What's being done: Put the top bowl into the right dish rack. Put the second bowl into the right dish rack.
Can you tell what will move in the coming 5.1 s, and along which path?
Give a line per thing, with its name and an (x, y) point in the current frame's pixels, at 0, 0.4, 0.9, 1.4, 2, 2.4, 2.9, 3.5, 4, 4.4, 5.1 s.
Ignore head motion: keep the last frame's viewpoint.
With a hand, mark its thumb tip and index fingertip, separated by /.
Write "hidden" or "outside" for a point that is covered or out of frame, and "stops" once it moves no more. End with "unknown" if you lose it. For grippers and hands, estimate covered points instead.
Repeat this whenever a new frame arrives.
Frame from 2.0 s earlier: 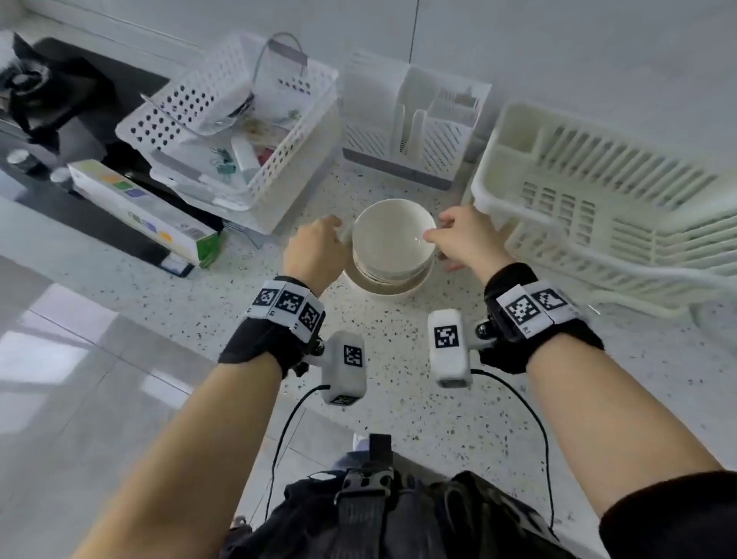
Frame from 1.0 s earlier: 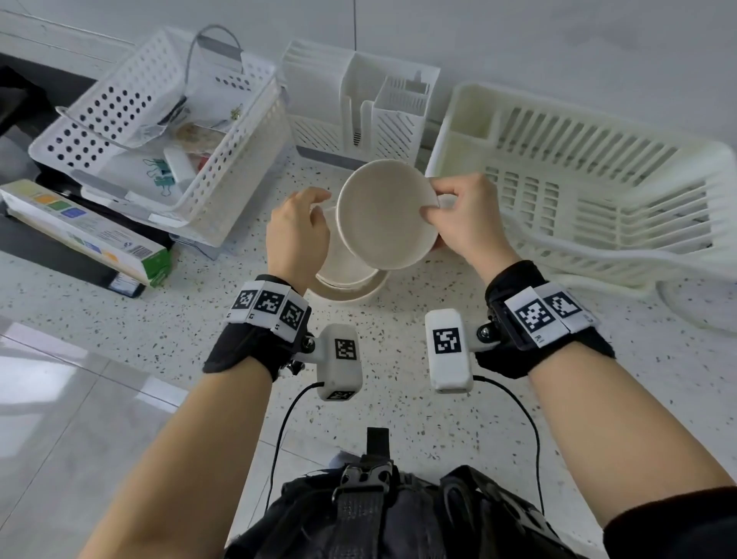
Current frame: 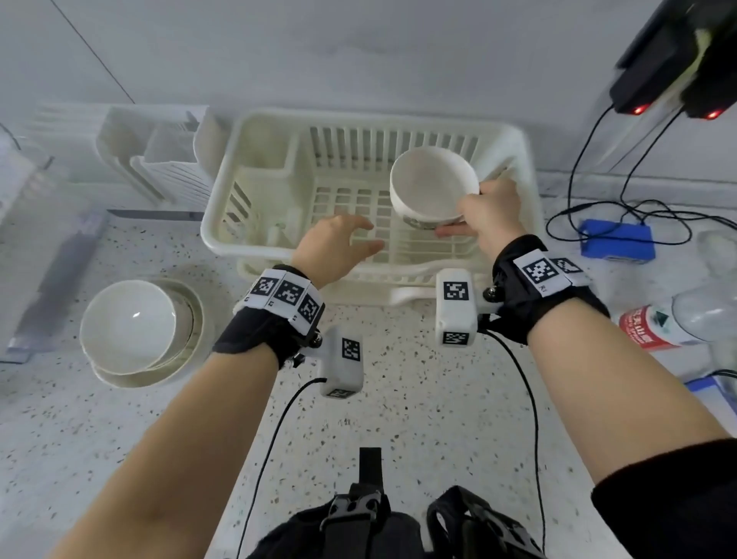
small white bowl: (129, 326) (129, 326) (129, 326) (129, 326) (129, 326) (131, 323) (160, 314) (159, 312) (373, 262) (455, 203) (447, 170)
left hand: (382, 241)/(371, 225) (389, 239)/(377, 230) (388, 242)/(378, 246) (381, 242)/(376, 231) (166, 329)/(189, 308) (54, 363)/(62, 328) (96, 372)/(91, 324) (62, 352)/(82, 322) (323, 309)/(330, 280) (400, 283)/(396, 251) (395, 292)/(397, 251)
right hand: (464, 214)/(458, 194) (461, 208)/(468, 186) (466, 205)/(473, 173) (462, 200)/(459, 181) (222, 300)/(213, 294) (142, 326)/(156, 293) (178, 315)/(173, 294) (182, 329)/(164, 306) (416, 298)/(396, 263) (501, 243)/(488, 200) (482, 192)/(473, 171)

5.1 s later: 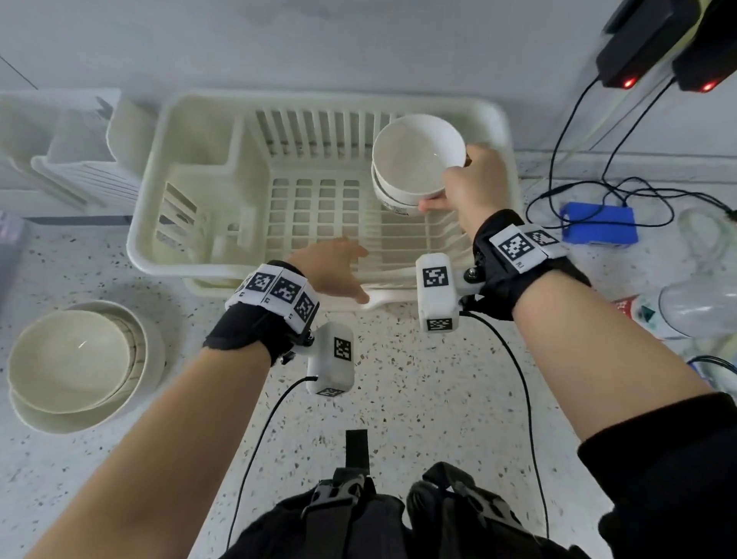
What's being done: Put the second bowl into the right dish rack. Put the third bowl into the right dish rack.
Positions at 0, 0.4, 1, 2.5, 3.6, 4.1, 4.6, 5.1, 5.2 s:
small white bowl: (418, 157) (416, 159) (415, 159) (403, 186) stops
cream striped bowl: (69, 360) (69, 360) (69, 360) (81, 352) (87, 355) (134, 355) (338, 298) (426, 182) (429, 161)
left hand: (365, 299)/(367, 250) (364, 295)/(370, 249) (364, 287)/(370, 254) (12, 413)/(6, 369) (29, 414)/(26, 369) (66, 405)/(75, 360) (280, 341)/(283, 303) (367, 286)/(370, 244) (370, 282)/(374, 240)
right hand: (457, 182)/(446, 158) (450, 182)/(449, 151) (454, 179)/(466, 137) (104, 358)/(97, 326) (110, 349)/(107, 333) (176, 367)/(148, 345) (393, 323)/(374, 290) (479, 216)/(473, 182) (481, 196)/(471, 166)

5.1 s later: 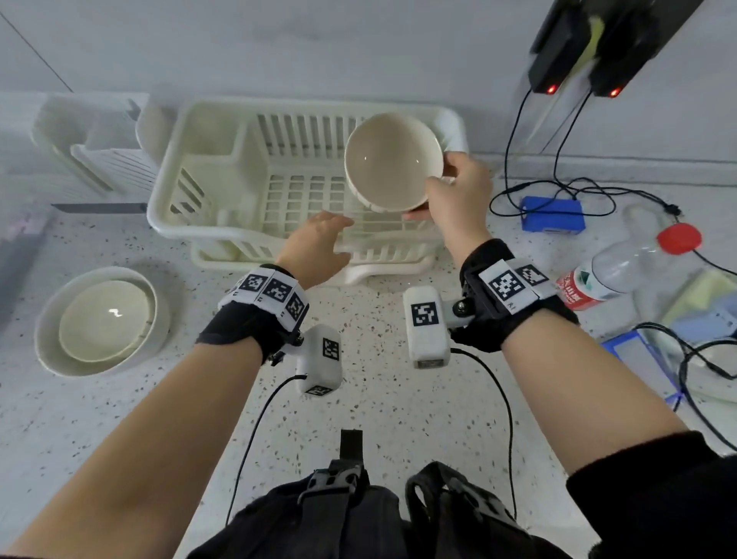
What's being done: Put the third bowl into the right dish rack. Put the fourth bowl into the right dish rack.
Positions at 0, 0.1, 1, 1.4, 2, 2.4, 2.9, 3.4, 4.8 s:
cream striped bowl: (393, 163) (395, 146) (389, 144) (389, 143) (380, 157) stops
cream striped bowl: (105, 320) (105, 320) (105, 320) (105, 320) (105, 320) (105, 320) (105, 320) (106, 319) (265, 249)
left hand: (347, 252)/(350, 219) (350, 250)/(354, 217) (355, 264)/(365, 220) (356, 263)/(364, 220) (352, 264)/(349, 223) (289, 320)/(284, 283) (49, 392)/(55, 357) (44, 355)/(32, 323) (213, 287)/(229, 262)
right hand: (433, 186)/(429, 161) (435, 172)/(428, 149) (426, 156)/(419, 143) (425, 157)/(418, 152) (418, 166)/(421, 148) (340, 238)/(325, 232) (125, 328)/(124, 310) (121, 314)/(131, 313) (310, 276)/(303, 221)

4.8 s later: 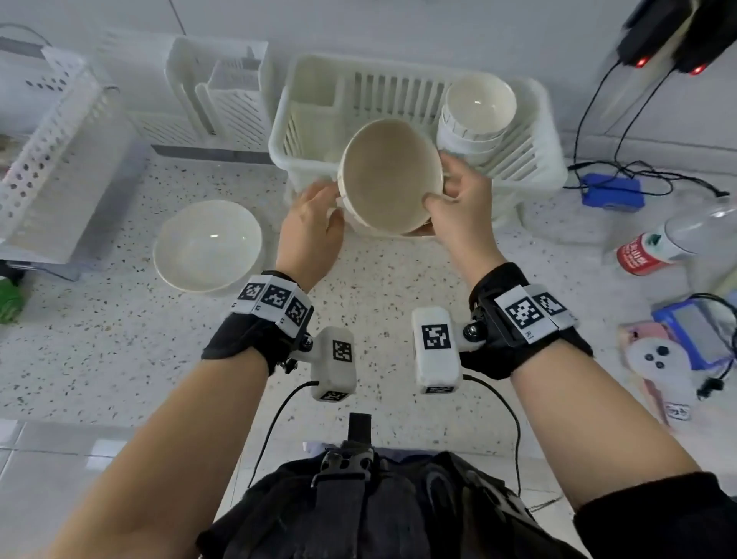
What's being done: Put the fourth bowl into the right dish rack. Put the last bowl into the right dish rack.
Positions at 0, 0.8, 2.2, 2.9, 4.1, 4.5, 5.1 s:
cream striped bowl: (390, 176) (508, 83) (484, 94) stops
large white bowl: (208, 246) (208, 246) (208, 246) (208, 246) (237, 230) (361, 150) (399, 118)
left hand: (335, 211)/(348, 192) (446, 197)/(436, 167) (439, 208)/(439, 178) (297, 240)/(295, 217) (192, 294)/(207, 278) (298, 200)/(290, 167) (333, 151)/(337, 141)
right hand: (430, 203)/(428, 152) (539, 118)/(532, 87) (526, 106)/(528, 97) (345, 193)/(338, 191) (288, 244)/(279, 222) (409, 183)/(403, 155) (431, 154)/(428, 137)

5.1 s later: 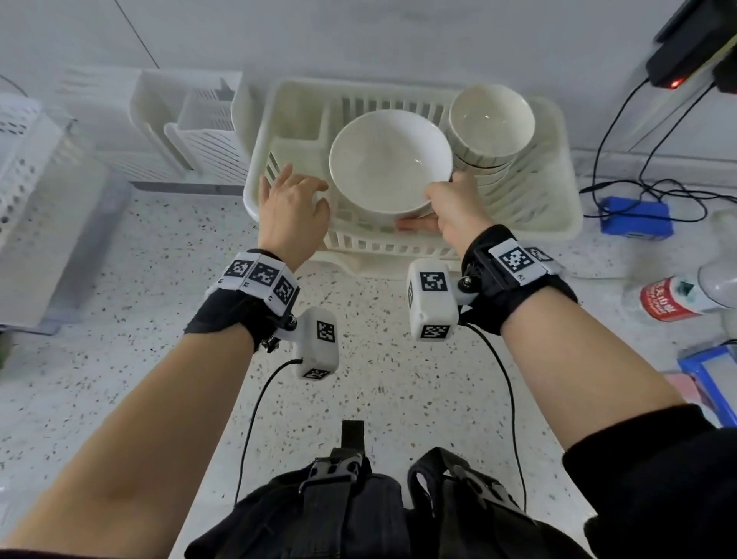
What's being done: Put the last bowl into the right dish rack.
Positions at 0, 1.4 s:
large white bowl: (390, 163) (376, 160)
right hand: (428, 200)/(426, 177) (408, 189)/(418, 178)

